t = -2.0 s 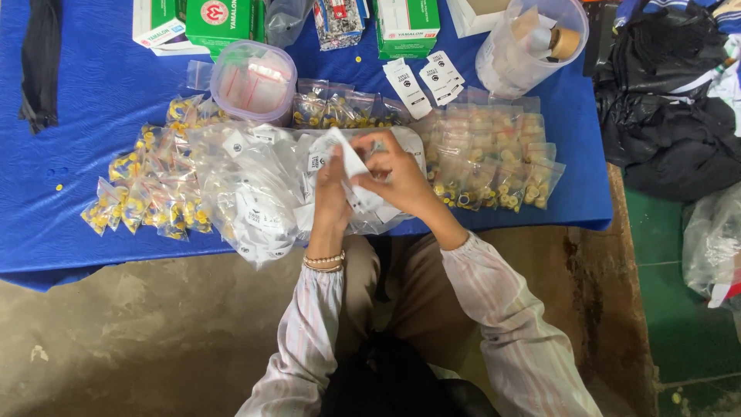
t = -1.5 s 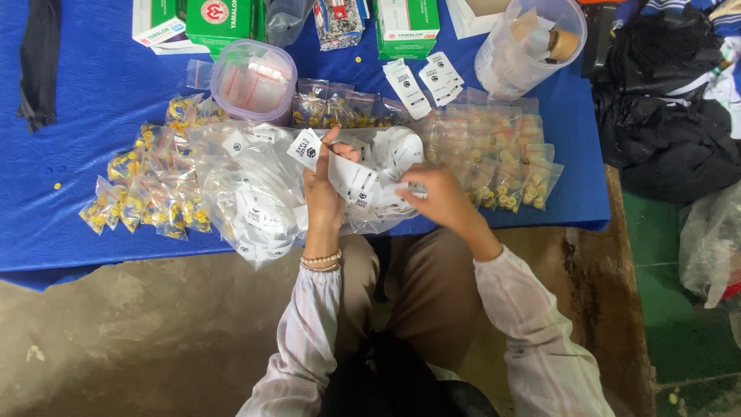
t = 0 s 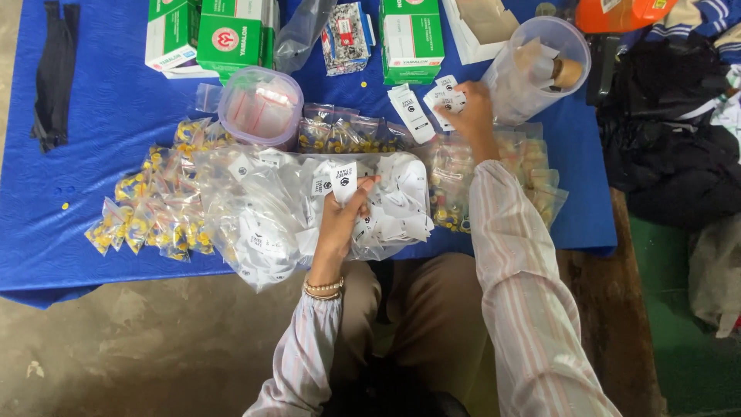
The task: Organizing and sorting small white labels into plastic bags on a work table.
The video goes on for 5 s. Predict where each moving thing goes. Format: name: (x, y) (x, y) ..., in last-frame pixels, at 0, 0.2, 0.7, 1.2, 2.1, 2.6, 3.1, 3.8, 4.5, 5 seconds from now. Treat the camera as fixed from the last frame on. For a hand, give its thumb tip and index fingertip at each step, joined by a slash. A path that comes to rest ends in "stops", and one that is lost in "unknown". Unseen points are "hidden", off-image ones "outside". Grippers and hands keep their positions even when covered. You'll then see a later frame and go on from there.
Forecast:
bunch of white labels: (343, 180) (342, 180) (342, 181) (361, 190) (353, 202) (350, 197) (270, 200) (349, 213) (323, 193) (342, 187)
white printed label: hidden hidden (424, 220) (393, 185) hidden hidden hidden hidden hidden hidden
white printed label: hidden hidden hidden hidden hidden hidden (326, 176) (343, 163) hidden hidden
white printed label: hidden hidden hidden hidden hidden hidden hidden hidden (393, 224) (414, 198)
left hand: (370, 186)/(374, 178) (370, 184)/(373, 178) (368, 180)/(375, 178) (383, 193)/(383, 192) (327, 174)/(369, 161) (349, 175)/(369, 172) (263, 195)/(275, 167) (318, 166)/(362, 159) (309, 175)/(338, 158) (379, 192)/(386, 180)
right hand: (440, 108)/(455, 88) (437, 118)/(445, 100) (421, 229)/(422, 215) (402, 173)/(398, 173) (361, 219)/(358, 223) (370, 205)/(377, 187) (343, 179)/(348, 161) (357, 187)/(350, 177) (395, 222)/(402, 215) (432, 183)/(429, 184)

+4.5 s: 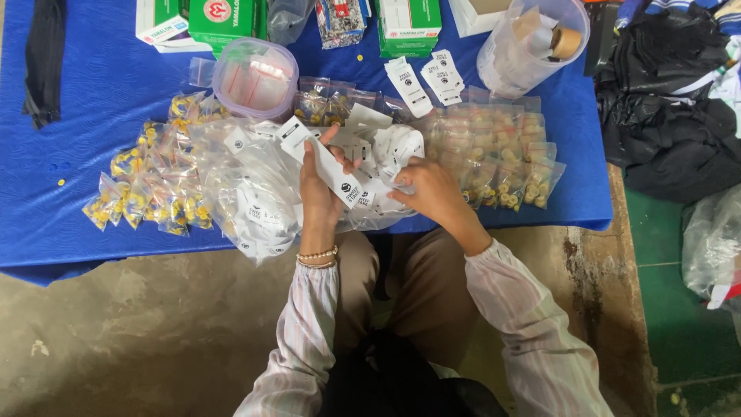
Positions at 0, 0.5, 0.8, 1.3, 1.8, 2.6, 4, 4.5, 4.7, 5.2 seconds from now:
bunch of white labels: (321, 162) (340, 154) (367, 167) (299, 151) (306, 148) (340, 151) (312, 148) (314, 148) (314, 148) (345, 153)
white printed label: (391, 195) (411, 165) (411, 160) (391, 136) hidden hidden hidden hidden hidden hidden
white printed label: hidden hidden hidden hidden (395, 172) (406, 173) (375, 153) hidden hidden hidden
white printed label: hidden hidden hidden hidden hidden hidden hidden (422, 143) (417, 149) (379, 135)
left hand: (307, 144)/(336, 127) (377, 158)/(383, 148) (401, 191)/(399, 186) (337, 153)/(334, 152) (337, 137)/(328, 142) (356, 160)/(356, 163) (343, 150)/(345, 138) (341, 149)/(349, 140) (339, 150)/(349, 140) (377, 167)/(375, 151)
right hand: (393, 192)/(399, 186) (429, 150)/(426, 151) (428, 123)/(426, 125) (405, 138)/(402, 138) (403, 173)/(402, 171) (415, 172)/(418, 170) (385, 158)/(393, 144) (415, 156)/(427, 130) (422, 142)/(423, 142) (393, 153)/(402, 142)

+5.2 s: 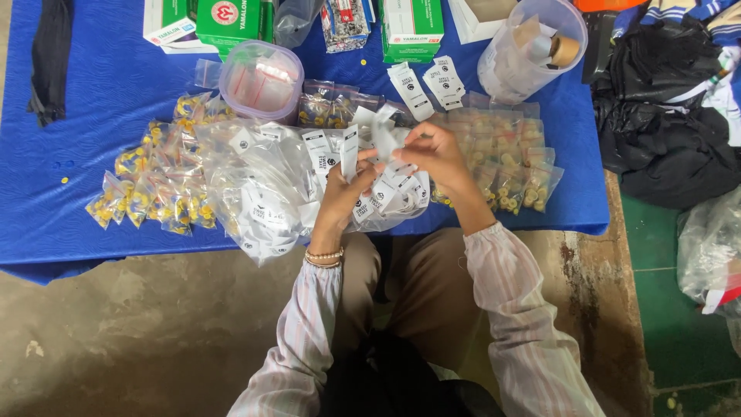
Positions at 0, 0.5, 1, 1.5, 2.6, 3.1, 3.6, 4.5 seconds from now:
bunch of white labels: (350, 154) (352, 172) (321, 153) (326, 154) (328, 155) (349, 170) (340, 161) (345, 155)
white printed label: hidden hidden hidden hidden (393, 158) (365, 187) (383, 146) (386, 171)
left hand: (381, 168)/(379, 152) (353, 149)/(370, 143) (338, 150)/(358, 149) (346, 154)/(366, 151) (341, 150)/(365, 142) (332, 143)/(355, 134) (346, 152)/(366, 139) (375, 164)/(369, 151)
right hand: (397, 155)/(405, 144) (355, 183)/(362, 177) (416, 156)/(433, 153) (431, 161)/(434, 156) (390, 146)/(396, 138) (360, 168)/(350, 154) (395, 144)/(385, 132) (391, 150)/(391, 146)

